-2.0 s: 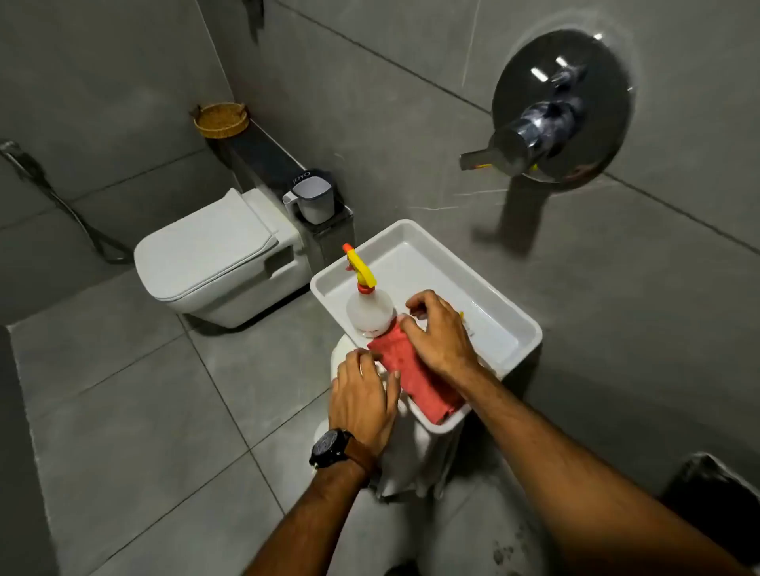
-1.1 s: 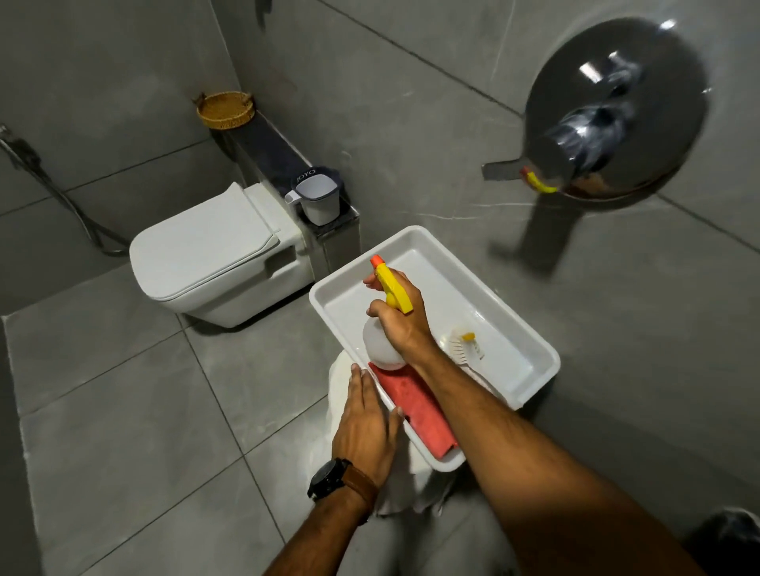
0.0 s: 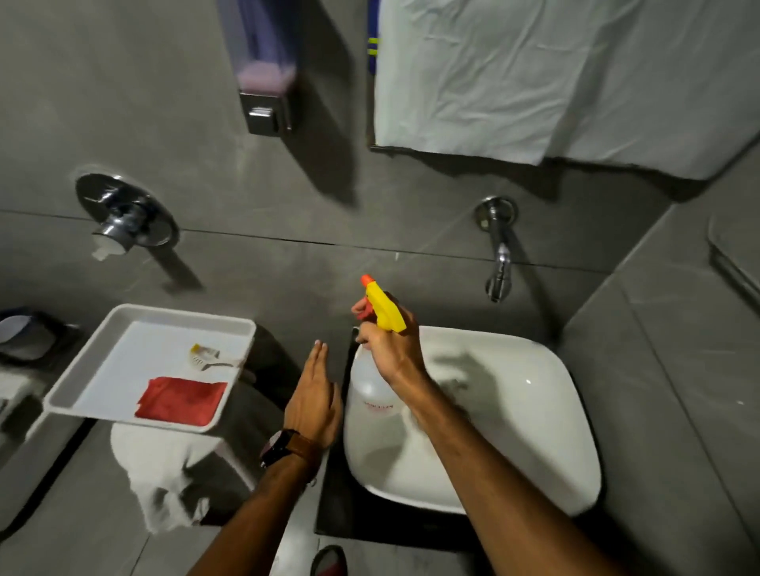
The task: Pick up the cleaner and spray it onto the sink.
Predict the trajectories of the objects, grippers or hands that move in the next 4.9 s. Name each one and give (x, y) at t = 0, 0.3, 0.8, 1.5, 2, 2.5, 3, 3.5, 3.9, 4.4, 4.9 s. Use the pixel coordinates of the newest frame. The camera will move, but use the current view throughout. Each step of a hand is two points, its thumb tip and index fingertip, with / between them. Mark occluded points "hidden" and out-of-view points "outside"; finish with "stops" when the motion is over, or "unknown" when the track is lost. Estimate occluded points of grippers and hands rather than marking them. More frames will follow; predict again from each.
spray bottle with yellow trigger head: (376, 365) (512, 486) (497, 526) (525, 486) (590, 534) outside outside (468, 562) (469, 518) (536, 522) (442, 453)
left hand: (330, 384)/(320, 343) (364, 416)/(348, 383) (358, 419)/(347, 382) (361, 422)/(347, 383) (358, 424)/(347, 384) (358, 425)/(347, 384) (360, 423)/(347, 384) (363, 420)/(347, 384) (363, 420)/(348, 382) (360, 422)/(347, 384) (326, 402)/(308, 386)
right hand: (366, 334)/(360, 283) (481, 414)/(467, 377) (467, 458)/(458, 452) (507, 426)/(498, 389) (563, 452)/(558, 428) (532, 483)/(527, 485) (483, 474)/(488, 496) (423, 459)/(427, 477) (436, 421)/(434, 412) (516, 422)/(510, 413) (409, 378)/(410, 360)

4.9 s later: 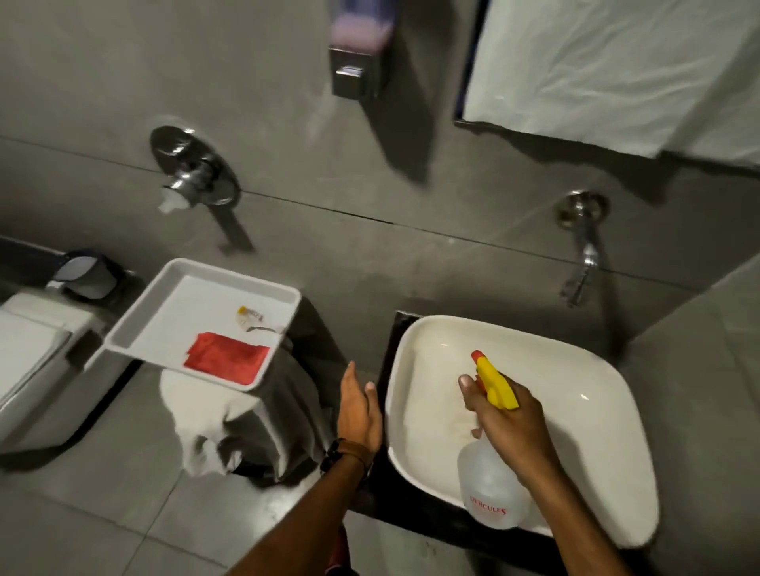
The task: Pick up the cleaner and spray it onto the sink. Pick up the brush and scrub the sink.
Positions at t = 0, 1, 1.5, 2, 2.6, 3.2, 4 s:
spray bottle with yellow trigger head: (493, 457) (188, 335) (169, 345) stops
white and yellow scrub brush: (256, 323) (256, 323) (256, 323) (251, 321) (288, 303) (451, 348) (513, 398)
left hand: (368, 383)/(350, 364) (188, 366)/(164, 359) (200, 372)/(168, 359) (203, 368)/(168, 356) (262, 339)/(244, 325) (412, 371)/(397, 342) (395, 392)/(398, 350)
right hand: (467, 375)/(469, 355) (127, 323)/(139, 308) (111, 333)/(118, 317) (251, 328)/(257, 311) (293, 310)/(292, 306) (466, 368)/(460, 352) (519, 419)/(515, 418)

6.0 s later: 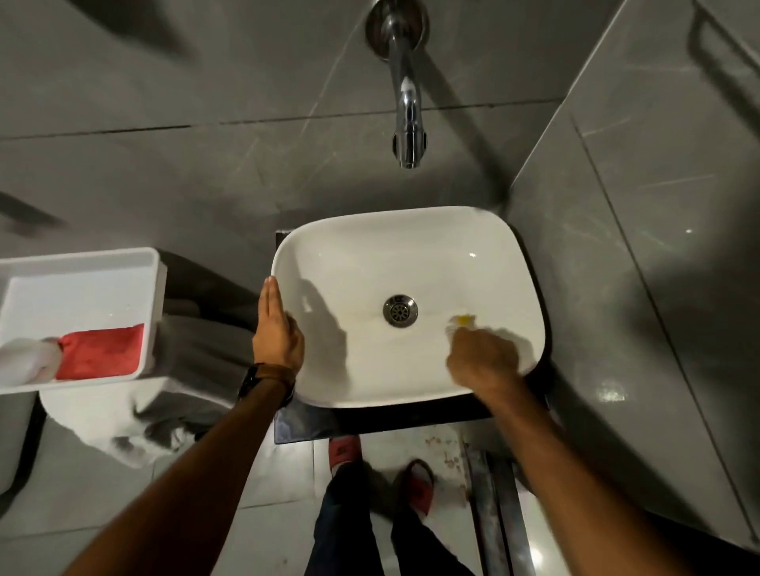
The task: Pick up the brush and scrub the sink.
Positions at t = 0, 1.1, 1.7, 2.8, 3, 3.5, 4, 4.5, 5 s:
white and yellow scrub brush: (461, 329) (320, 295) (341, 274) (398, 258) (464, 312) (422, 280) (376, 289) (370, 332) (414, 285)
left hand: (285, 318)/(270, 279) (295, 300)/(273, 277) (296, 301)/(272, 277) (297, 302)/(273, 279) (297, 301)/(273, 278) (299, 301)/(274, 277) (297, 303)/(274, 278) (296, 304)/(273, 280) (358, 200)/(367, 195)
right hand: (461, 349)/(461, 350) (319, 317)/(322, 318) (345, 302)/(347, 275) (406, 278)/(406, 277) (469, 330)/(466, 333) (425, 300)/(425, 302) (378, 318)/(381, 314) (383, 357)/(377, 347) (428, 302)/(419, 312)

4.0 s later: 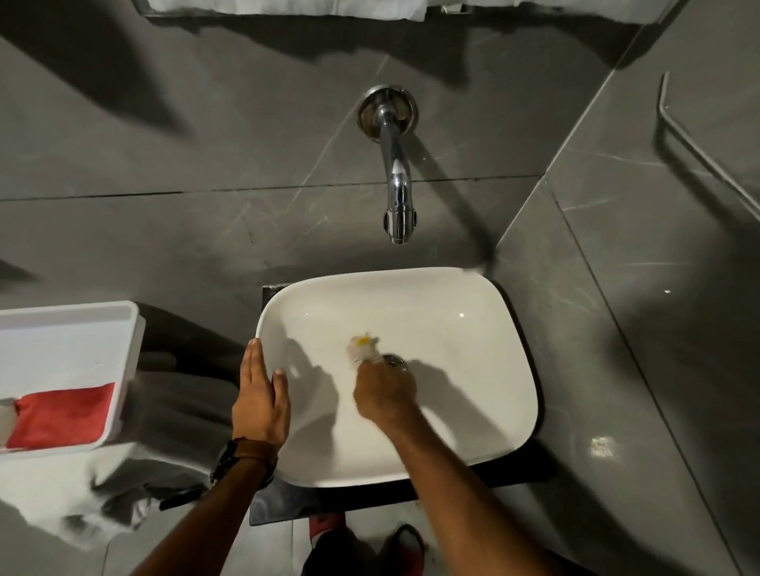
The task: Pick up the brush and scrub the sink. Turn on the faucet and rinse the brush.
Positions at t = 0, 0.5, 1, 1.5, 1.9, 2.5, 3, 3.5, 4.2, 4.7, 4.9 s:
white and yellow scrub brush: (365, 353) (358, 400) (404, 354) (421, 330) (410, 300) (407, 289) (426, 297) (426, 405) (312, 457) (305, 356) (236, 334)
left hand: (282, 369)/(258, 341) (280, 369)/(257, 343) (349, 273)/(358, 267) (384, 220)/(398, 221) (408, 204)/(391, 210) (420, 215)/(400, 218) (422, 219)/(398, 213) (436, 215)/(386, 222) (229, 377)/(236, 374) (194, 445)/(199, 430) (178, 428)/(173, 410)
right hand: (367, 384)/(369, 378) (371, 429)/(364, 415) (418, 372)/(409, 383) (437, 349)/(427, 352) (427, 314)/(418, 320) (424, 318)/(425, 316) (449, 310)/(442, 311) (437, 411)/(439, 407) (339, 468)/(329, 467) (308, 384)/(300, 370) (260, 361)/(254, 354)

